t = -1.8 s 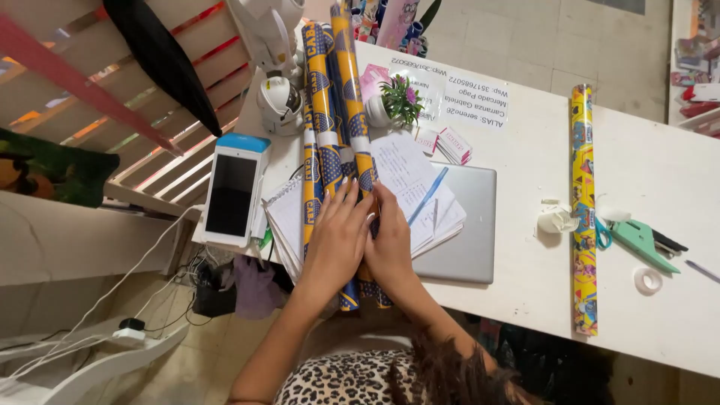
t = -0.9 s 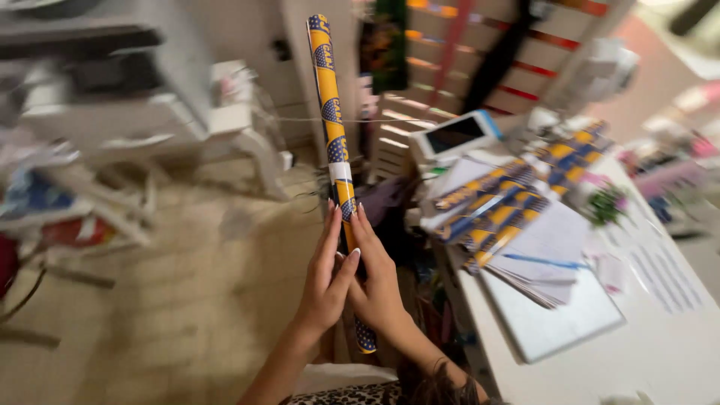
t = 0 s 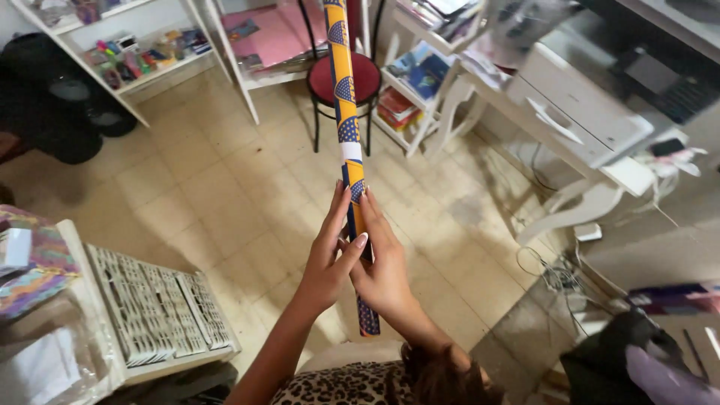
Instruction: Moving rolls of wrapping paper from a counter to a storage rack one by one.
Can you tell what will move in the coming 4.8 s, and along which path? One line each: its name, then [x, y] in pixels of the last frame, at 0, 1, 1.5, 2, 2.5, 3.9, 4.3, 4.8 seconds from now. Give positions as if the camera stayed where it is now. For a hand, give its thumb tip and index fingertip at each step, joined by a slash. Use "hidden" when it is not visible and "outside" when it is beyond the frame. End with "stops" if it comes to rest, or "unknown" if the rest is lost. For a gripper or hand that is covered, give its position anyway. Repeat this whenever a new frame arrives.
orange wrapping paper roll with blue crests: [351, 155] outside outside outside outside outside outside hidden
left hand: [364, 236]/[348, 187] outside outside outside outside outside outside outside
right hand: [340, 243]/[362, 195] outside outside outside outside outside outside outside

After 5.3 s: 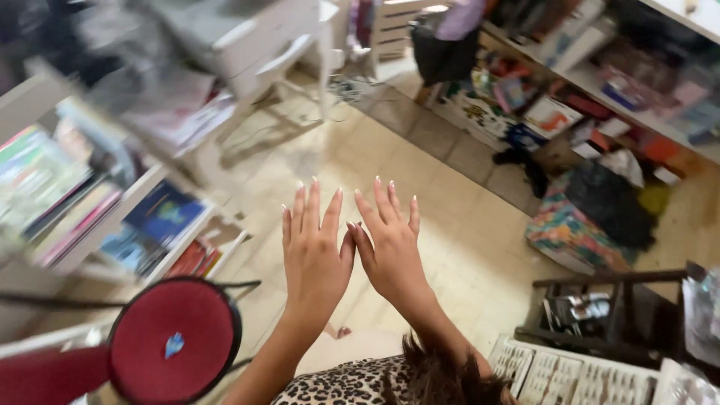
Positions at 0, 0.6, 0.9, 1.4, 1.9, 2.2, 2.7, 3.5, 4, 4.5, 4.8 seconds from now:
left hand: [353, 230]/[339, 193] [478, 68]/[488, 28] [525, 36]/[543, 4] outside outside outside outside outside outside outside outside
right hand: [350, 226]/[354, 196] [485, 58]/[499, 38] [536, 21]/[550, 9] outside outside outside outside outside outside outside outside

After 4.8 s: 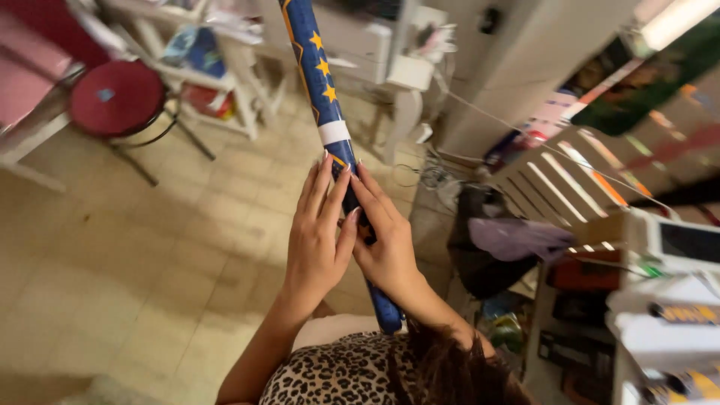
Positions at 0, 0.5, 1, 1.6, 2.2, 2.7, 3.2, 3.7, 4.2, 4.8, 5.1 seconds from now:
blue and orange wrapping paper roll with stars: [335, 137] [103, 156] outside outside outside outside outside outside outside outside hidden
left hand: [354, 211]/[349, 169] [95, 213]/[54, 181] outside outside outside outside outside outside outside outside outside
right hand: [338, 220]/[350, 176] [110, 223]/[76, 182] outside outside outside outside outside outside outside outside outside

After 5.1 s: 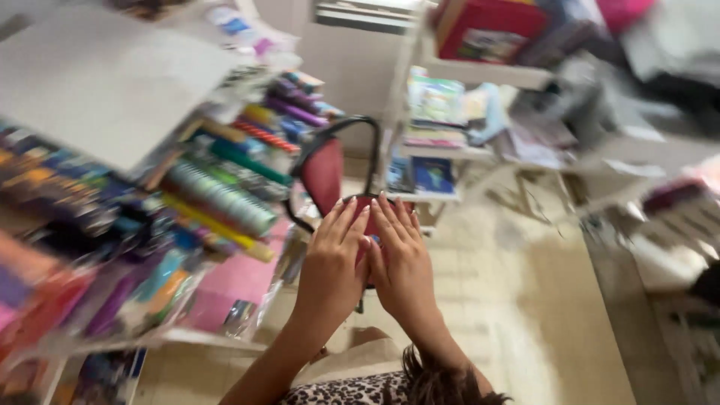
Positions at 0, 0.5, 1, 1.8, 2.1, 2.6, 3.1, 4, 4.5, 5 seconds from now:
left hand: [369, 246]/[369, 207] [676, 327]/[701, 294] outside outside outside outside outside outside outside outside
right hand: [364, 240]/[370, 201] [692, 318]/[713, 293] outside outside outside outside outside outside outside outside

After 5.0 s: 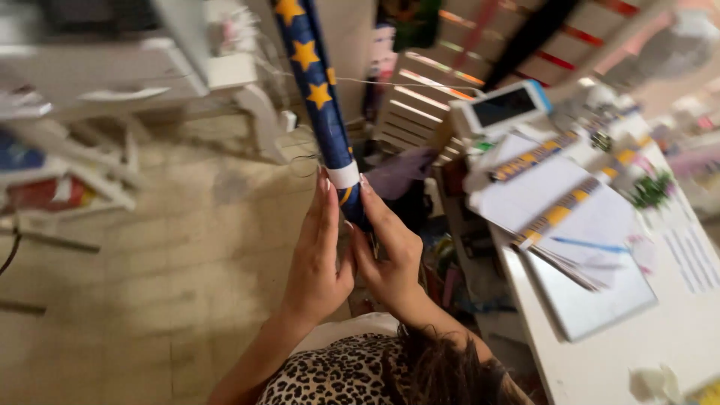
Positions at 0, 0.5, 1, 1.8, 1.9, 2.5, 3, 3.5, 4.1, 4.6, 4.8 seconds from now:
blue and orange wrapping paper roll with stars: [343, 175] outside outside outside outside outside outside outside outside outside outside
left hand: [350, 232]/[337, 183] outside outside outside outside outside outside outside outside outside outside
right hand: [351, 223]/[364, 187] outside outside outside outside outside outside outside outside outside outside

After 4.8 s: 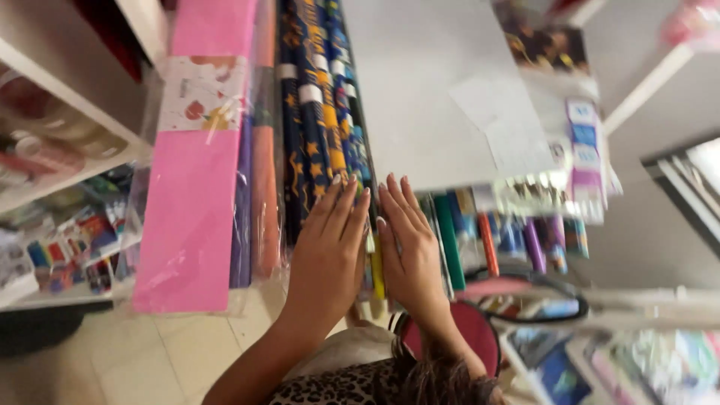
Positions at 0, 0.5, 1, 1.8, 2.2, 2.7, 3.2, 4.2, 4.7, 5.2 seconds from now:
left hand: [364, 230]/[370, 192] outside/[425, 369] outside outside unknown
right hand: [377, 223]/[376, 190] outside/[429, 384] outside outside unknown

